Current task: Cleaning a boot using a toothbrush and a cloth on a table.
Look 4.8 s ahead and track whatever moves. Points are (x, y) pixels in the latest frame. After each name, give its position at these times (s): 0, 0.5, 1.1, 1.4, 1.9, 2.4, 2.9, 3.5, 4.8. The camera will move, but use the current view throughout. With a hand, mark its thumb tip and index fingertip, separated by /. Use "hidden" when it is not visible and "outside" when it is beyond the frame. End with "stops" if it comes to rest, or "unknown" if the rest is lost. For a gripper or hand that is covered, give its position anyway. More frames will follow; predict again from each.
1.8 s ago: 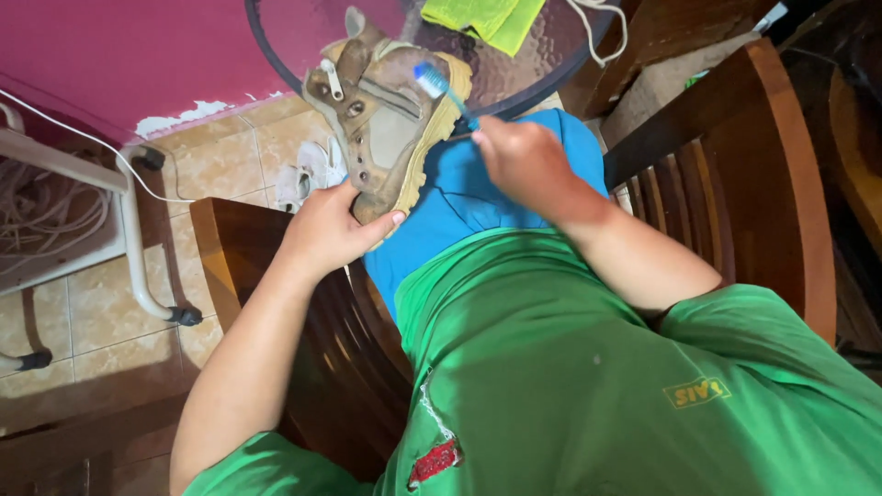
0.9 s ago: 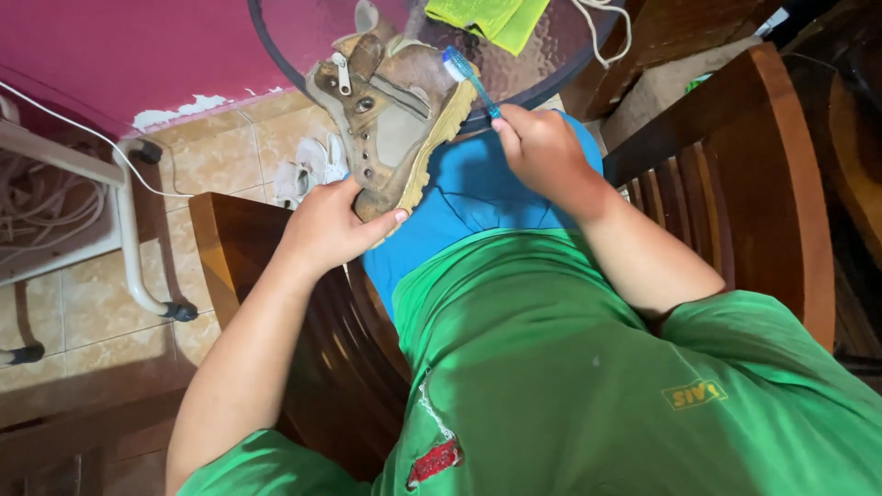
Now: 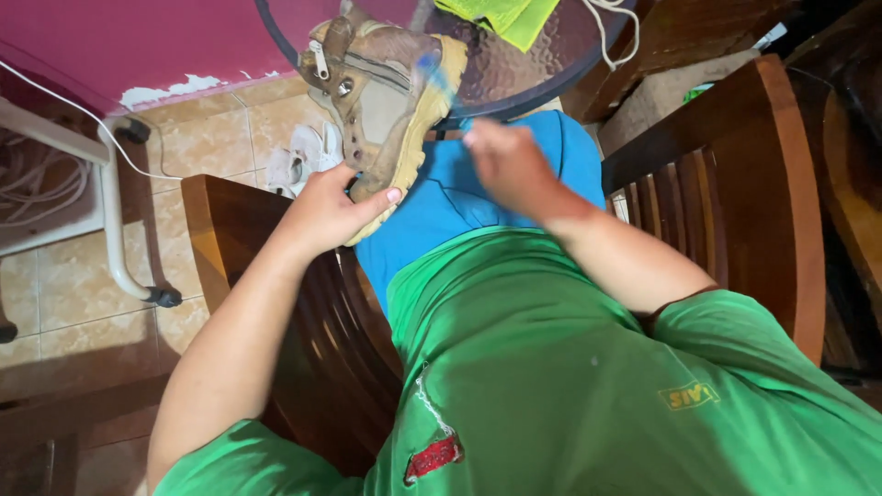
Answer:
brown boot with yellow sole: (380, 102) (377, 102) (379, 100) (378, 99) (381, 105) (389, 110) (391, 107) (395, 106) (413, 120)
blue toothbrush: (453, 102) (439, 126) (460, 103) (440, 149) (476, 97) (460, 101) (475, 70) (476, 67) (493, 87)
left hand: (393, 202)/(380, 178) (390, 196)/(379, 171) (391, 195)/(378, 167) (392, 199)/(378, 166) (394, 202)/(382, 173) (401, 214)/(377, 189) (399, 205)/(384, 181) (404, 203)/(386, 179) (408, 220)/(378, 192)
right hand: (471, 139)/(471, 146) (467, 158)/(477, 166) (481, 141)/(487, 149) (472, 168)/(476, 168) (494, 126)/(503, 141) (489, 125)/(498, 137) (487, 103)/(506, 124) (492, 103)/(506, 114) (510, 117)/(526, 136)

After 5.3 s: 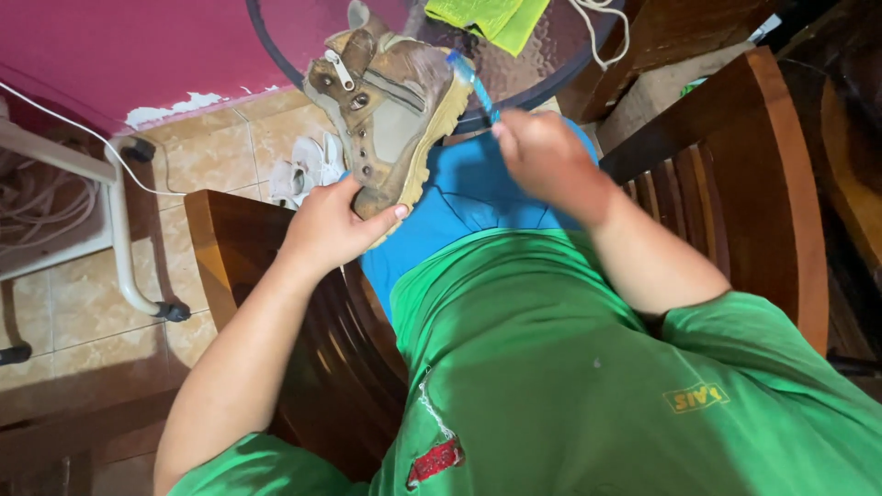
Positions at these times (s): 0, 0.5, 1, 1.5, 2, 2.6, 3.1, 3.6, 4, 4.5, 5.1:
blue toothbrush: (482, 96) (458, 111) (447, 81) (409, 112) (404, 98) (453, 81) (444, 85) (452, 108) (461, 102) (471, 98) (461, 95)
right hand: (497, 132)/(512, 147) (483, 144)/(496, 154) (463, 120)/(473, 128) (445, 140)/(446, 138) (436, 131)/(441, 125) (473, 106)/(486, 120) (471, 123)/(485, 136) (470, 144)/(477, 148) (476, 144)/(485, 147) (486, 138)/(496, 144) (477, 125)/(496, 136)

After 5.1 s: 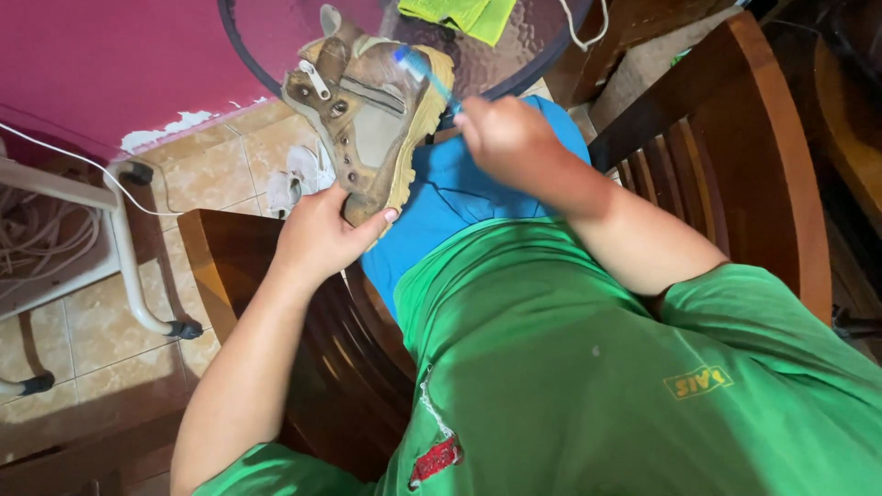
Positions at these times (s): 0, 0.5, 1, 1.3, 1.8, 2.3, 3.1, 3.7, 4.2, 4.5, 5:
blue toothbrush: (440, 90) (429, 133) (438, 105) (430, 89) (445, 92) (425, 112) (425, 124) (438, 111) (456, 79) (448, 74) (443, 92)
right hand: (459, 119)/(480, 128) (461, 167)/(472, 170) (465, 136)/(481, 145) (454, 126)/(472, 135) (463, 132)/(476, 138) (446, 145)/(457, 151) (447, 160)/(457, 164) (459, 147)/(455, 140) (476, 112)/(493, 118) (471, 106)/(480, 112) (473, 123)/(469, 116)

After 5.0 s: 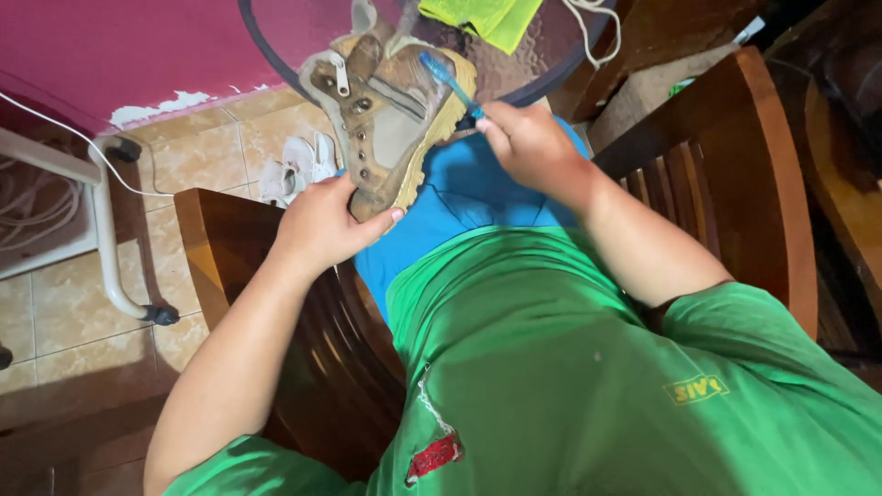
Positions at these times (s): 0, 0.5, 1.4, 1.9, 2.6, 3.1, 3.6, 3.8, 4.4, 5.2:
blue toothbrush: (460, 95) (465, 86) (415, 114) (411, 115) (466, 98) (455, 87) (443, 92) (450, 79) (477, 73) (468, 100)
right hand: (487, 128)/(483, 122) (484, 126)/(482, 122) (441, 140)/(441, 139) (442, 145)/(442, 139) (482, 131)/(486, 136) (473, 123)/(477, 127) (466, 130)/(468, 134) (469, 120)/(467, 123) (490, 108)/(502, 115) (482, 144)/(484, 145)

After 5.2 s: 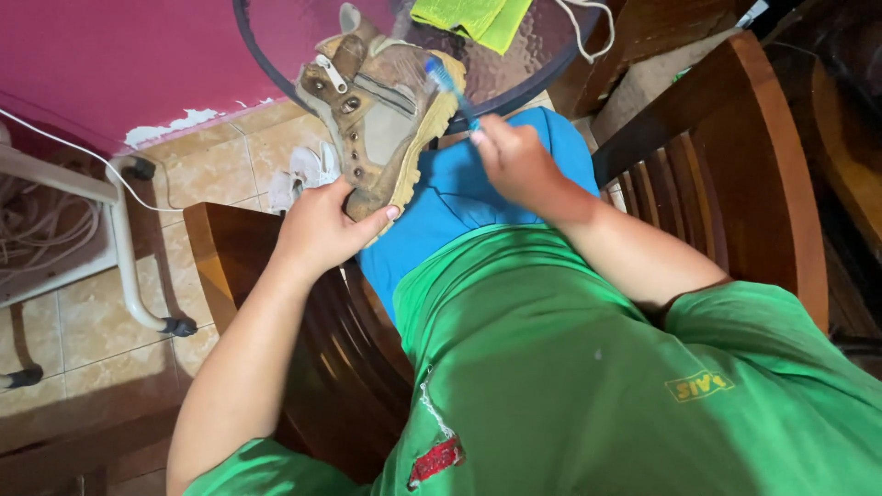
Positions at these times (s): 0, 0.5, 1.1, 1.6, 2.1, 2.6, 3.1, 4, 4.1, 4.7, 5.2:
blue toothbrush: (460, 102) (432, 150) (464, 101) (467, 77) (453, 106) (418, 109) (435, 104) (451, 105) (466, 94) (461, 95) (449, 116)
right hand: (477, 144)/(478, 145) (458, 174)/(462, 168) (481, 138)/(484, 142) (484, 109)/(501, 124) (480, 138)/(482, 145) (443, 139)/(445, 146) (460, 139)/(460, 138) (476, 138)/(486, 140) (483, 130)/(493, 132) (478, 132)/(487, 130) (476, 143)/(480, 138)

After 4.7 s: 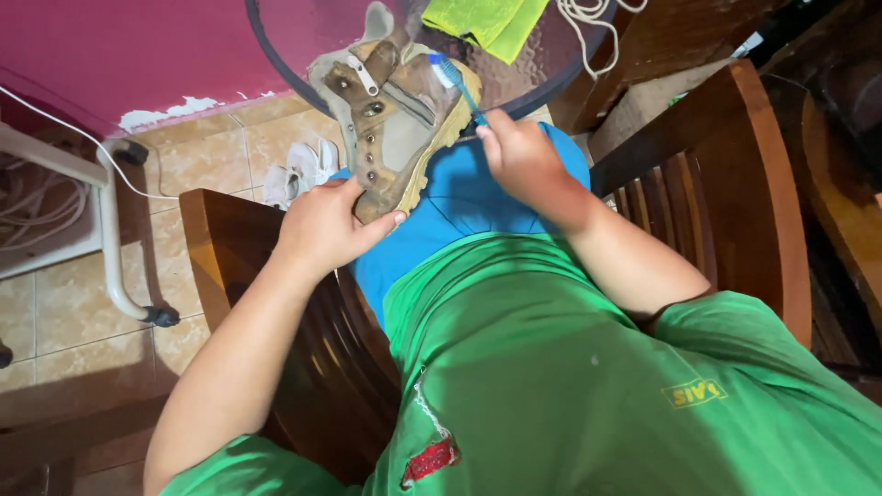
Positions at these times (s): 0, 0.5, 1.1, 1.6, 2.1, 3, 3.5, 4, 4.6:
brown boot with yellow sole: (398, 124) (397, 124) (391, 117) (398, 124) (384, 118) stops
blue toothbrush: (467, 98) (454, 117) (476, 91) (474, 89) (453, 114) (449, 120) (439, 106) (454, 102) (504, 72)
left hand: (397, 226)/(368, 203) (394, 222)/(368, 200) (395, 220)/(369, 199) (396, 221)/(364, 203) (393, 218)/(372, 199) (389, 214)/(368, 197) (386, 212)/(367, 198) (387, 211)/(367, 195) (378, 213)/(359, 190)
right hand: (482, 135)/(490, 134) (479, 146)/(484, 142) (489, 132)/(496, 138) (487, 120)/(500, 135) (465, 152)/(470, 160) (465, 154)/(467, 151) (462, 141)/(470, 146) (464, 142)/(465, 148) (509, 112)/(500, 121)

